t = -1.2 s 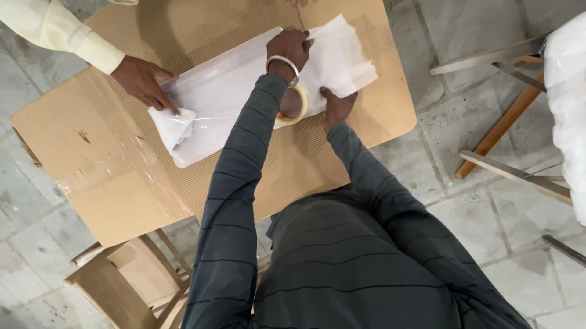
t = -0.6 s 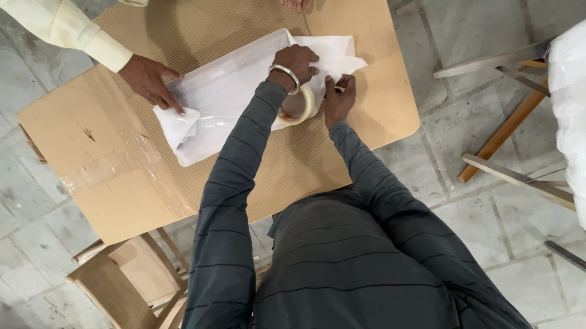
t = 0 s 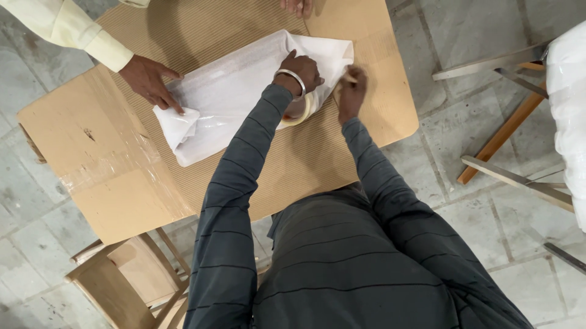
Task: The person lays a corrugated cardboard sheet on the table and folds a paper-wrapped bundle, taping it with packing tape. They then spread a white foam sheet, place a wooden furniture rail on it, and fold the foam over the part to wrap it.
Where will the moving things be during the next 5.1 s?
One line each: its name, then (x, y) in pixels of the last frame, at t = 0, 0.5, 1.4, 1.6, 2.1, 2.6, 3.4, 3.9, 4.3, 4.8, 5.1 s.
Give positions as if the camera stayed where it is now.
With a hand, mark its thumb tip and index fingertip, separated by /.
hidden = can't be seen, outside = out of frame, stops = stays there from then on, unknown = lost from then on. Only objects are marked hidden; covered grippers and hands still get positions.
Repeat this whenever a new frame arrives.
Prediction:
white foam-wrapped bundle: (239, 97) (235, 102) (235, 109) (239, 108) (233, 109) (235, 109) (240, 110) (236, 104) (246, 92) stops
roll of clear packing tape: (295, 107) (295, 107) (295, 107) (290, 111) (290, 78) (290, 81) (334, 72) (337, 64) (354, 51) (366, 40) (395, 53)
left hand: (322, 79)/(314, 76) (322, 99)/(299, 73) (356, 103)/(346, 89) (355, 103)/(343, 92) (318, 98)/(301, 83) (301, 89)/(290, 99) (296, 95)/(296, 108) (315, 78)/(312, 61) (331, 51)/(328, 48) (327, 45)/(328, 46) (334, 64)/(328, 57)
right hand: (338, 76)/(341, 68) (325, 65)/(331, 59) (286, 89)/(285, 78) (295, 146)/(269, 130) (286, 90)/(277, 80) (290, 95)/(277, 86) (323, 86)/(323, 74) (326, 71)/(318, 54) (334, 58)/(335, 50) (345, 59)/(341, 58) (372, 63)/(372, 64)

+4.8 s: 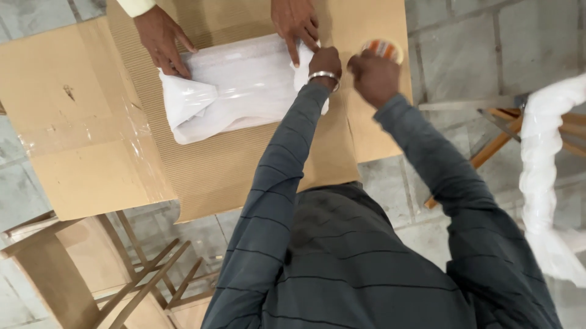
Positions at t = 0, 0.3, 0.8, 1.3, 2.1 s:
white foam-wrapped bundle: (243, 89) (241, 85) (240, 80) (237, 75) (231, 57)
roll of clear packing tape: (381, 55) (403, 73) (396, 73) (386, 72) (386, 72)
left hand: (333, 54)/(333, 55) (339, 73)/(333, 65) (255, 115)/(227, 102) (219, 135)/(183, 124) (221, 134)/(181, 120)
right hand: (356, 70)/(351, 68) (378, 79)/(377, 80) (366, 92)/(383, 63) (308, 97)/(327, 52) (308, 73)/(325, 28)

